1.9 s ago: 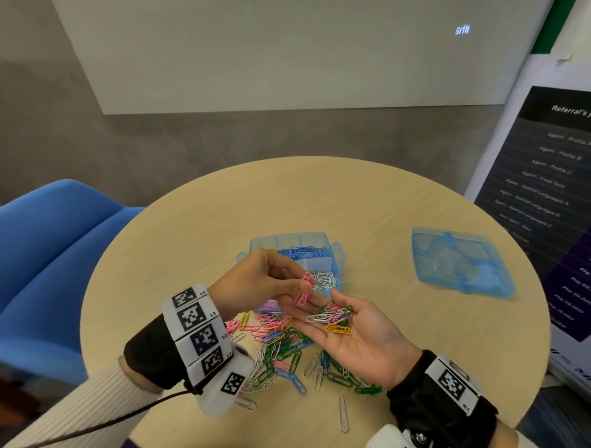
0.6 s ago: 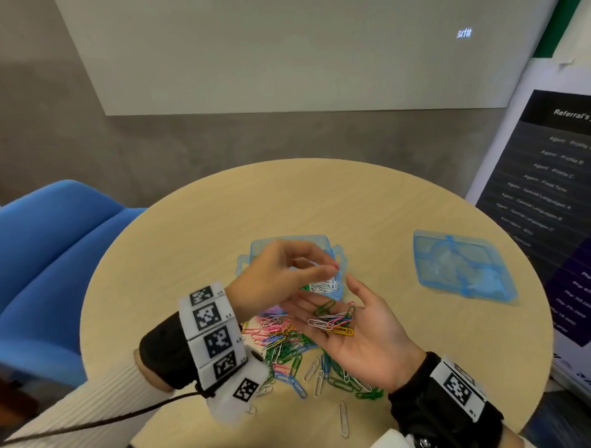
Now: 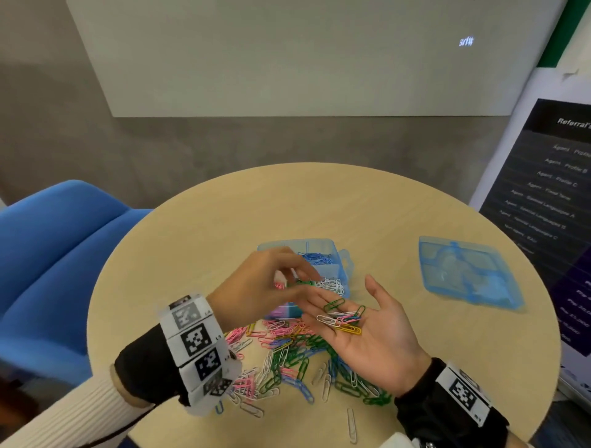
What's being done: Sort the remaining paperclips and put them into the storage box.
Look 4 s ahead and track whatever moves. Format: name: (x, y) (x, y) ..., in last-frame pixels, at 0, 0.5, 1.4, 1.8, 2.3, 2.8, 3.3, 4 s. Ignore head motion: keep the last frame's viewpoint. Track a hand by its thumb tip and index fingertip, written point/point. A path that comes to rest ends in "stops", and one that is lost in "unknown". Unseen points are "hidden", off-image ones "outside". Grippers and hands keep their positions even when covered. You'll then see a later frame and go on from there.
handful of mixed-colour paperclips: (342, 319) (348, 322) (343, 322) (341, 324) (341, 328) (341, 332) (353, 325) (341, 330)
left hand: (318, 291)/(322, 283) (348, 312)/(353, 311) (340, 303)/(349, 301) (318, 291)/(328, 295) (319, 300)/(322, 298) (330, 311)/(334, 312) (278, 274)/(279, 271) (330, 295)/(328, 293)
right hand: (364, 273)/(309, 291) (358, 276)/(312, 288) (348, 282)/(309, 288) (327, 289)/(305, 292) (319, 301)/(313, 303) (317, 306)/(320, 306) (331, 294)/(330, 297) (319, 302)/(311, 300)

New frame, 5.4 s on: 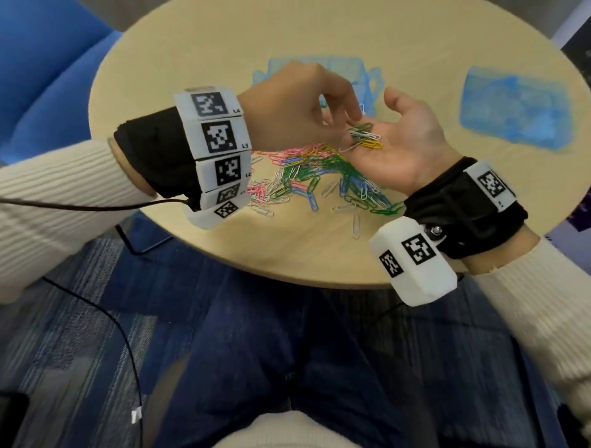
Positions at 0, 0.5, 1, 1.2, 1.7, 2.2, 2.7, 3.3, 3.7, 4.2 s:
handful of mixed-colour paperclips: (365, 137) (380, 140) (371, 122) (373, 120) (377, 122) (393, 118) (385, 115) (380, 121) (382, 123) (389, 121)
green paperclip: hidden hidden hidden hidden (322, 384) (320, 86) hidden hidden hidden hidden
left hand: (351, 138)/(359, 118) (374, 136)/(378, 127) (299, 394)/(297, 367) (289, 385)/(281, 359) (322, 388)/(306, 378) (323, 92)/(305, 93) (376, 111)/(381, 102) (367, 97)/(372, 99) (349, 85)/(348, 87) (319, 67)/(311, 72)
right hand: (382, 86)/(324, 100) (385, 87)/(337, 94) (380, 80)/(345, 81) (379, 74)/(343, 75) (382, 75)/(350, 76) (398, 75)/(364, 73) (414, 61)/(352, 83) (404, 69)/(351, 93) (404, 74)/(352, 97) (406, 72)/(356, 89)

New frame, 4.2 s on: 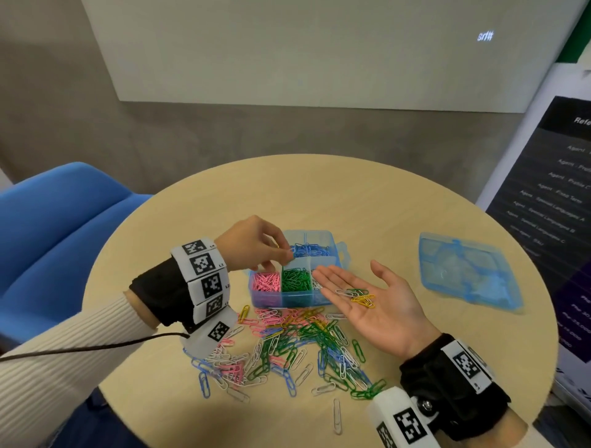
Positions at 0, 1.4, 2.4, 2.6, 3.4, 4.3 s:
handful of mixed-colour paperclips: (357, 297) (382, 280) (369, 280) (369, 281) (360, 295) hidden
left hand: (294, 253)/(288, 255) (330, 252)/(327, 255) (367, 275)/(364, 270) (359, 268)/(357, 270) (359, 293)/(346, 285) (277, 230)/(262, 231)
right hand: (365, 258)/(326, 268) (398, 242)/(353, 251) (399, 242)/(342, 251) (399, 241)/(341, 251) (376, 252)/(324, 260) (355, 216)/(335, 231)

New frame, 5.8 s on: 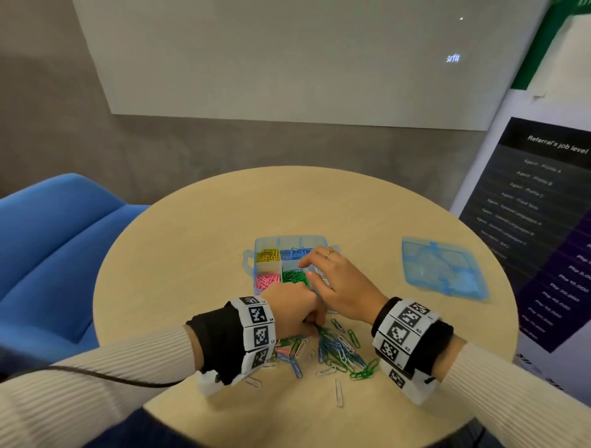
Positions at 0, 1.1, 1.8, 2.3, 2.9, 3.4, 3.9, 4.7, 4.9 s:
small cluster of green paperclips: (320, 328) (296, 259) (309, 248) hidden hidden hidden hidden hidden hidden
left hand: (320, 329)/(323, 321) (298, 254)/(296, 255) (310, 246)/(312, 245) (296, 262)/(303, 264) (272, 282)/(275, 278) (247, 317)/(234, 308) (248, 313)/(244, 310) (267, 255)/(264, 255) (269, 266)/(268, 267)
right hand: (308, 271)/(301, 270) (327, 265)/(312, 272) (307, 269)/(301, 267) (314, 272)/(305, 272) (313, 313)/(317, 317) (322, 327)/(324, 325) (318, 327)/(315, 328) (312, 320)/(314, 327) (313, 308)/(313, 315)

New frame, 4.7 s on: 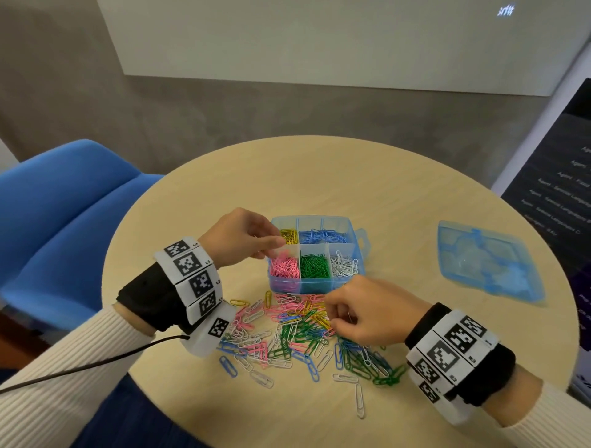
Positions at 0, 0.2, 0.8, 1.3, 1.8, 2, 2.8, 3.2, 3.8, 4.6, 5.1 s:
bunch of mostly pink paperclips: hidden hidden hidden (281, 312) (275, 290) (283, 267) (284, 284) (286, 285) (288, 285) (289, 289) (359, 252)
left hand: (285, 239)/(281, 239) (285, 252)/(284, 253) (291, 303)/(300, 292) (284, 310)/(287, 303) (275, 296)/(273, 291) (280, 274)/(279, 270) (276, 274)/(280, 266) (279, 272)/(277, 263) (279, 267)/(284, 266) (275, 274)/(277, 267) (292, 245)/(298, 249)
right hand: (332, 314)/(334, 322) (334, 301)/(334, 309) (335, 330)/(335, 330) (312, 290)/(317, 296) (294, 255)/(299, 267) (295, 248)/(286, 274) (295, 260)/(265, 263) (295, 260)/(267, 261) (285, 263)/(263, 257) (284, 266)/(281, 266) (359, 228)/(347, 221)

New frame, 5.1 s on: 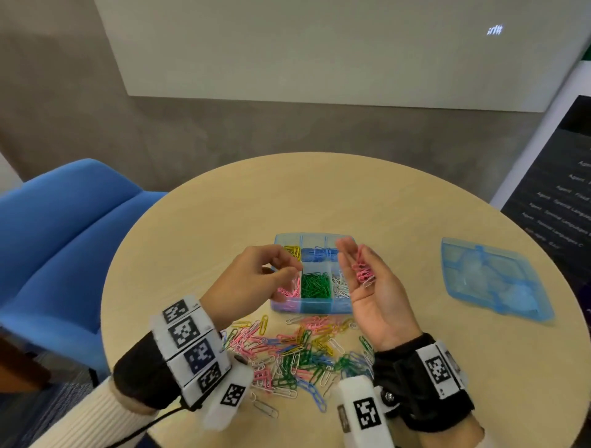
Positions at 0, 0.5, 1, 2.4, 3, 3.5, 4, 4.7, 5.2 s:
bunch of mostly pink paperclips: (364, 272) (381, 267) (388, 269) (372, 276) (371, 272) (372, 271) (370, 273) (357, 279) (356, 276)
left hand: (295, 267)/(302, 270) (373, 270)/(367, 267) (386, 271)/(381, 271) (391, 269)/(383, 262) (379, 254)/(377, 257) (371, 243)/(369, 245) (316, 242)/(311, 250) (373, 261)/(362, 258) (378, 250)/(366, 255)
right hand: (363, 249)/(351, 241) (415, 245)/(372, 237) (422, 248)/(373, 238) (412, 249)/(363, 243) (407, 250)/(362, 244) (404, 249)/(363, 245) (398, 250)/(359, 245) (391, 249)/(351, 248) (389, 249)/(346, 247)

